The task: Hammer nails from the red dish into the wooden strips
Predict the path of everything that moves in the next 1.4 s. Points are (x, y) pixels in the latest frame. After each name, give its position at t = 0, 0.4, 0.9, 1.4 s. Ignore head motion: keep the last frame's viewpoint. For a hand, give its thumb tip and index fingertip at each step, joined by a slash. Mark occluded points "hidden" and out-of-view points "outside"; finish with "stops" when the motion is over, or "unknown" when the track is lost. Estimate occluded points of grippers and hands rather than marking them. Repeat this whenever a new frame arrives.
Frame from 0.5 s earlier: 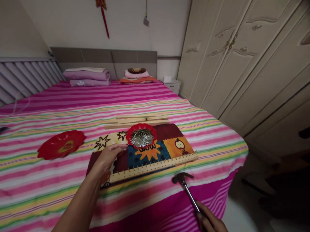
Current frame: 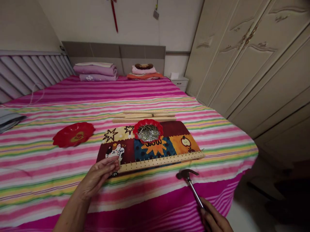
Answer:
claw hammer: hidden (193, 190) (193, 190) (170, 189)
left hand: (115, 165)/(118, 158) (116, 165)/(118, 164) (119, 165)/(120, 166) (120, 166)/(120, 166)

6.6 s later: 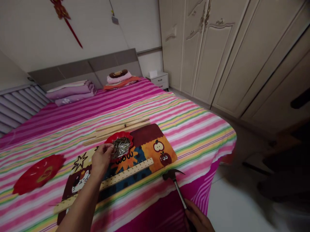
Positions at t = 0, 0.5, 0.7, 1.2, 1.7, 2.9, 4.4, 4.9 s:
claw hammer: (179, 191) (182, 193) (182, 194) (183, 196) (183, 195) (161, 171) hidden hidden
small steel nail: (113, 146) (152, 164) (149, 162) (149, 160) (150, 160) hidden hidden hidden
left hand: (113, 146)/(112, 147) (151, 164)/(150, 164) (150, 163)/(149, 163) (149, 161)/(148, 161) (150, 161)/(149, 161) (151, 164)/(153, 166) (123, 156)/(125, 155) (123, 149)/(123, 152)
right hand: (187, 206)/(184, 200) (189, 208)/(184, 201) (189, 208)/(184, 201) (189, 208)/(184, 201) (190, 209)/(184, 201) (169, 190)/(164, 172) unknown

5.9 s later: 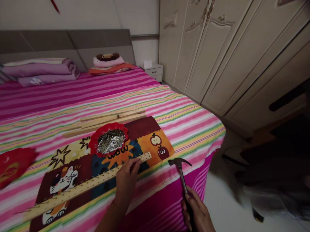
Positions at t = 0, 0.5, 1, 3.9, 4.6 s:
small steel nail: (139, 160) (145, 156) (145, 156) hidden hidden
small steel nail: hidden hidden hidden (115, 153) (140, 159)
left hand: (139, 161)/(140, 161) (144, 158)/(145, 157) (145, 158)/(146, 158) (117, 153)/(116, 154) (140, 160)/(139, 159)

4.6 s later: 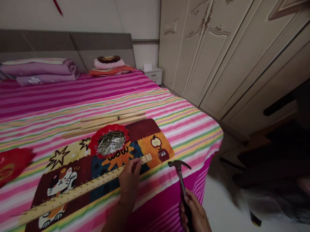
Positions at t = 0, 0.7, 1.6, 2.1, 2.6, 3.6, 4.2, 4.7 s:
claw hammer: (183, 187) (183, 186) (156, 172) (181, 175) (182, 181) (181, 180) (181, 183) (182, 184)
small steel nail: hidden hidden hidden hidden hidden hidden (118, 160) (133, 168)
left hand: (140, 161)/(140, 161) (141, 162)/(142, 161) (143, 163)/(145, 164) (142, 164)/(145, 164) (108, 152)/(110, 153) (108, 147)/(107, 152) (115, 161)/(117, 158) (134, 170)/(134, 168)
right hand: (185, 193)/(183, 188) (185, 196)/(183, 189) (168, 192)/(160, 173) (183, 187)/(182, 180) (183, 187)/(182, 184) stops

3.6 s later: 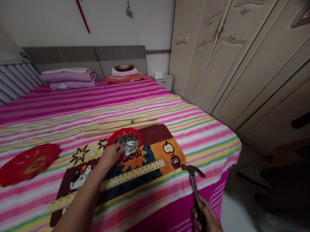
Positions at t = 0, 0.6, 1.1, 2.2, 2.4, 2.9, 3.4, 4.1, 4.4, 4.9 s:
claw hammer: (196, 191) (196, 193) (197, 195) (197, 196) (197, 196) (199, 193) (169, 182) (189, 180) (194, 186) (193, 186)
small steel nail: hidden (135, 161) (148, 171) (150, 166) (150, 166) (152, 166) hidden hidden hidden hidden
left hand: (124, 149)/(123, 153) (133, 163)/(134, 160) (149, 173)/(148, 172) (151, 166)/(150, 165) (151, 167)/(150, 165) (151, 169)/(153, 167) (151, 169)/(154, 169) (153, 170)/(154, 167) (136, 163)/(138, 161) (126, 153)/(128, 155)
right hand: (198, 198)/(196, 195) (199, 199)/(196, 195) (199, 199)/(195, 196) (200, 199)/(195, 196) (199, 199)/(195, 196) (200, 202)/(196, 193) (177, 204)/(171, 183) (193, 198)/(190, 185) (195, 192)/(194, 187) (195, 191)/(192, 188)

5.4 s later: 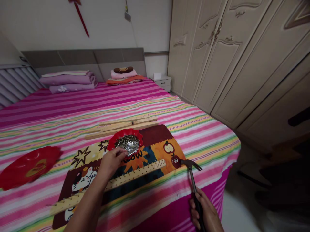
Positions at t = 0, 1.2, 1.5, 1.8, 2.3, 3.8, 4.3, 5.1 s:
small steel nail: (126, 152) (146, 170) (148, 168) (148, 168) (149, 167) hidden hidden hidden
left hand: (127, 152)/(127, 154) (148, 171)/(146, 171) (149, 170)/(148, 170) (149, 169)/(148, 168) (149, 169)/(149, 168) (147, 171)/(148, 169) (127, 155)/(128, 156) (124, 150)/(122, 153)
right hand: (197, 191)/(194, 187) (197, 191)/(193, 188) (197, 191)/(193, 189) (197, 191)/(193, 189) (196, 191)/(193, 188) (193, 187)/(192, 180) (194, 189)/(191, 184) (193, 188)/(190, 184)

